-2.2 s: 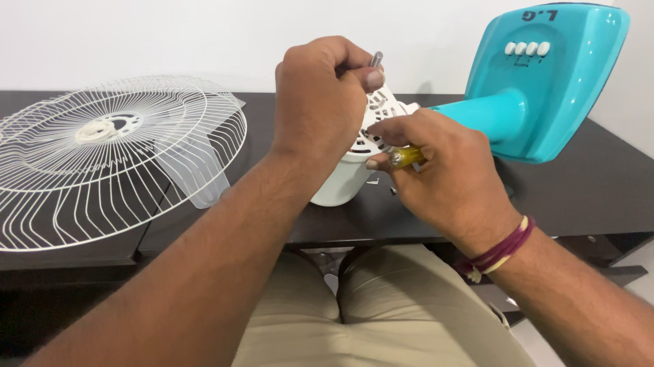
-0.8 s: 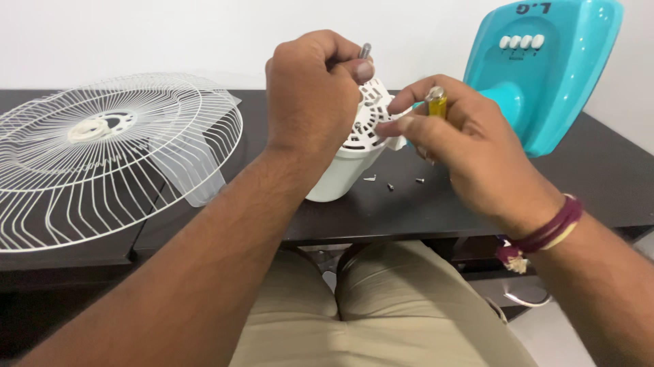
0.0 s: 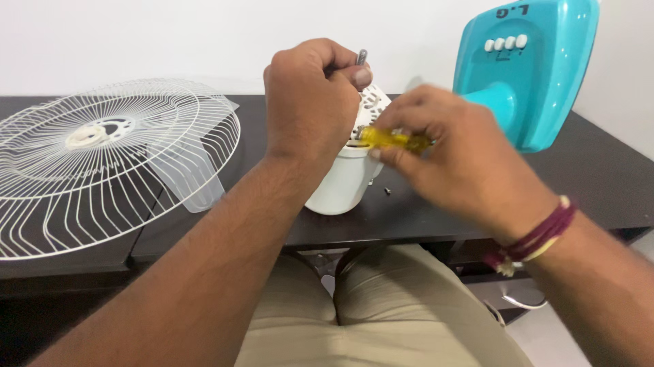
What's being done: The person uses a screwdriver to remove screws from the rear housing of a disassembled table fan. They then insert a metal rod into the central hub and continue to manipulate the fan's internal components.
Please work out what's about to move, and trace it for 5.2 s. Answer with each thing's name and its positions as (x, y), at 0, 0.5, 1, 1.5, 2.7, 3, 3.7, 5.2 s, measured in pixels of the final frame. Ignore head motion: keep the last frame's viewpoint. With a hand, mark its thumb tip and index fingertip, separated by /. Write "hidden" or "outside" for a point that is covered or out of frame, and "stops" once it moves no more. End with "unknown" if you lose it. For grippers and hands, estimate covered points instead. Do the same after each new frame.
yellow-handled screwdriver: (407, 141) (407, 149) (400, 128) (407, 118) (427, 129) (425, 128) (431, 123) (439, 140)
teal table fan body with white motor housing: (478, 105) (472, 107) (485, 104) (475, 106) (471, 99) (466, 95) (469, 99) (476, 104)
left hand: (358, 67)/(360, 69) (358, 67)/(362, 68) (358, 68)/(369, 71) (363, 72)/(372, 74) (354, 70)/(370, 71) (376, 72)/(384, 74) (385, 76)/(389, 80) (382, 82)/(397, 83)
right hand: (377, 154)/(372, 136) (376, 159)/(381, 137) (372, 138)/(383, 131) (384, 124)/(402, 126) (391, 131)/(389, 129) (390, 139)/(387, 132) (394, 128)/(395, 131) (397, 134)/(399, 138)

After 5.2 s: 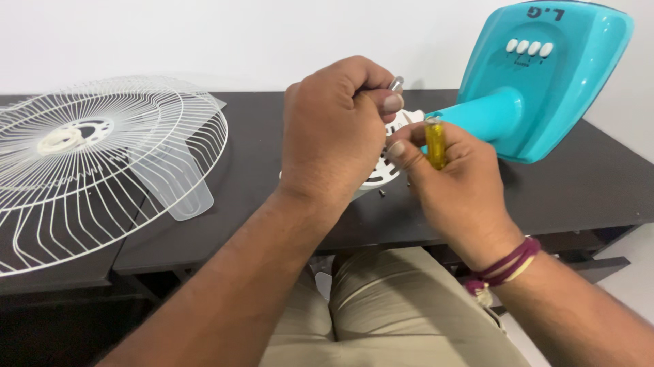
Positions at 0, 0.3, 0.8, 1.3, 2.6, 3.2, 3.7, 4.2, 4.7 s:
yellow-handled screwdriver: (436, 151) (436, 151) (423, 150) (421, 150) (425, 154) (424, 152) (404, 156) (419, 175) (435, 139)
right hand: (394, 144)/(395, 147) (394, 145)/(396, 149) (386, 155)/(394, 147) (390, 148)/(396, 145) (382, 148)/(386, 152) (383, 148)/(392, 151) (388, 159)/(390, 136) (384, 168)/(391, 153) (385, 162)/(389, 158)

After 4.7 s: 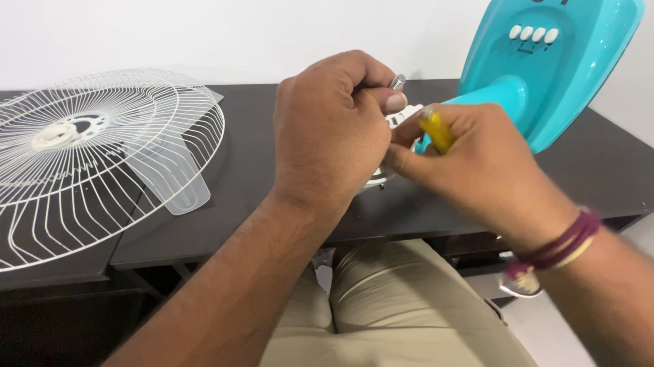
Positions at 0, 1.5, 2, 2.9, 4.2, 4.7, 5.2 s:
yellow-handled screwdriver: (439, 133) (413, 107) (404, 112) (407, 109) (400, 131) (393, 128) (393, 141)
teal table fan body with white motor housing: (484, 99) (487, 102) (480, 105) (483, 98) (487, 126) (484, 130) (476, 127)
left hand: (378, 84)/(394, 87) (339, 91)/(363, 90) (342, 92)/(354, 90) (346, 87)/(356, 85) (350, 106)/(355, 105) (356, 118)/(347, 111) (347, 105)/(348, 101)
right hand: (388, 157)/(391, 152) (374, 149)/(390, 122) (362, 158)/(373, 118) (370, 161)/(362, 129) (359, 161)/(372, 176) (355, 153)/(348, 170) (355, 173)/(381, 168)

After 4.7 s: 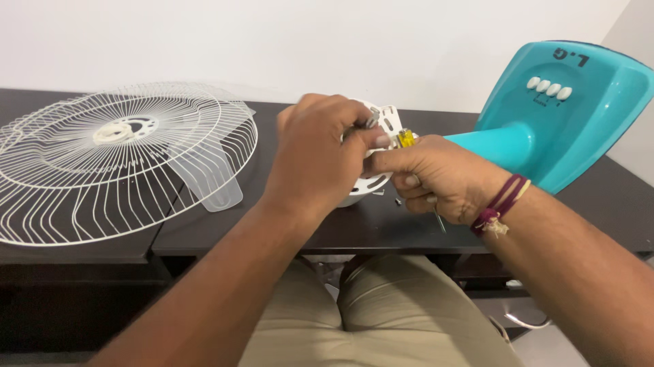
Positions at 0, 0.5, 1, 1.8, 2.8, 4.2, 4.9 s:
yellow-handled screwdriver: (408, 142) (407, 152) (417, 146) (402, 134) (430, 160) (385, 105) (389, 77)
teal table fan body with white motor housing: (486, 147) (480, 144) (490, 139) (494, 139) (498, 139) (490, 141) (492, 137)
left hand: (377, 131)/(369, 124) (369, 119)/(370, 116) (372, 120)/(368, 121) (372, 116)/(373, 112) (373, 208)/(347, 114) (378, 186)/(324, 103) (367, 179)/(330, 94)
right hand: (373, 161)/(365, 176) (372, 177)/(395, 175) (377, 170)/(399, 176) (369, 154)/(389, 156) (388, 143)/(400, 150) (348, 120)/(358, 110) (354, 89)/(360, 86)

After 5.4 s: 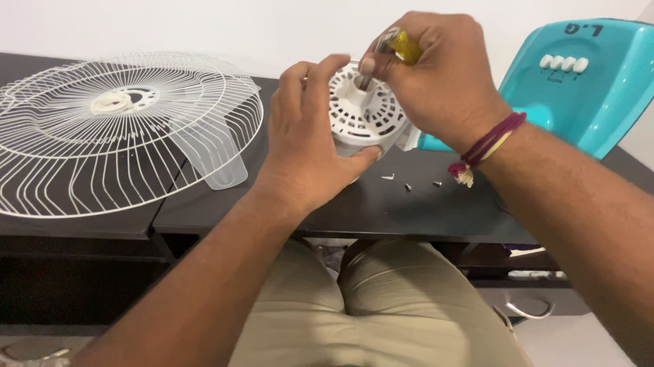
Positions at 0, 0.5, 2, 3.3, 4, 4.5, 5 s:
yellow-handled screwdriver: (408, 48) (404, 46) (398, 49) (396, 61) (370, 76) (371, 87) (372, 86)
teal table fan body with white motor housing: (521, 118) (524, 117) (517, 114) (508, 121) (492, 128) stops
left hand: (370, 155)/(342, 56) (365, 157)/(364, 99) (360, 154)/(361, 105) (361, 120)/(360, 119) (345, 126)/(342, 121) (343, 134)/(333, 145) (345, 143)/(339, 147)
right hand: (365, 58)/(369, 58) (366, 60)/(372, 58) (365, 61)/(371, 62) (363, 68)/(372, 70) (346, 76)/(355, 76) (347, 85)/(351, 88) (346, 88)/(350, 91)

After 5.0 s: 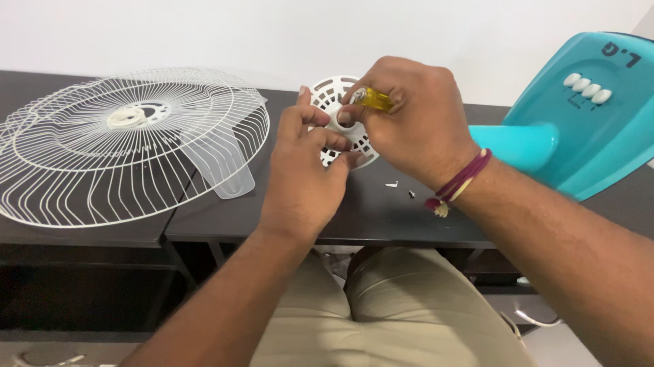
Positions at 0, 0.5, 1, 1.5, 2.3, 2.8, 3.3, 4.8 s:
yellow-handled screwdriver: (378, 100) (381, 97) (384, 96) (381, 102) (379, 107) (383, 117) (390, 97) (388, 101)
left hand: (351, 154)/(346, 158) (354, 157)/(335, 138) (353, 151)/(341, 140) (352, 155)/(347, 155) (347, 150)/(306, 111) (351, 154)/(311, 93) (350, 157)/(334, 110) (362, 136)/(350, 112)
right hand: (352, 101)/(357, 105) (350, 102)/(358, 103) (358, 101)/(360, 104) (355, 108)/(358, 107) (351, 114)/(355, 106) (365, 121)/(361, 114) (357, 103)/(364, 102) (359, 106)/(360, 107)

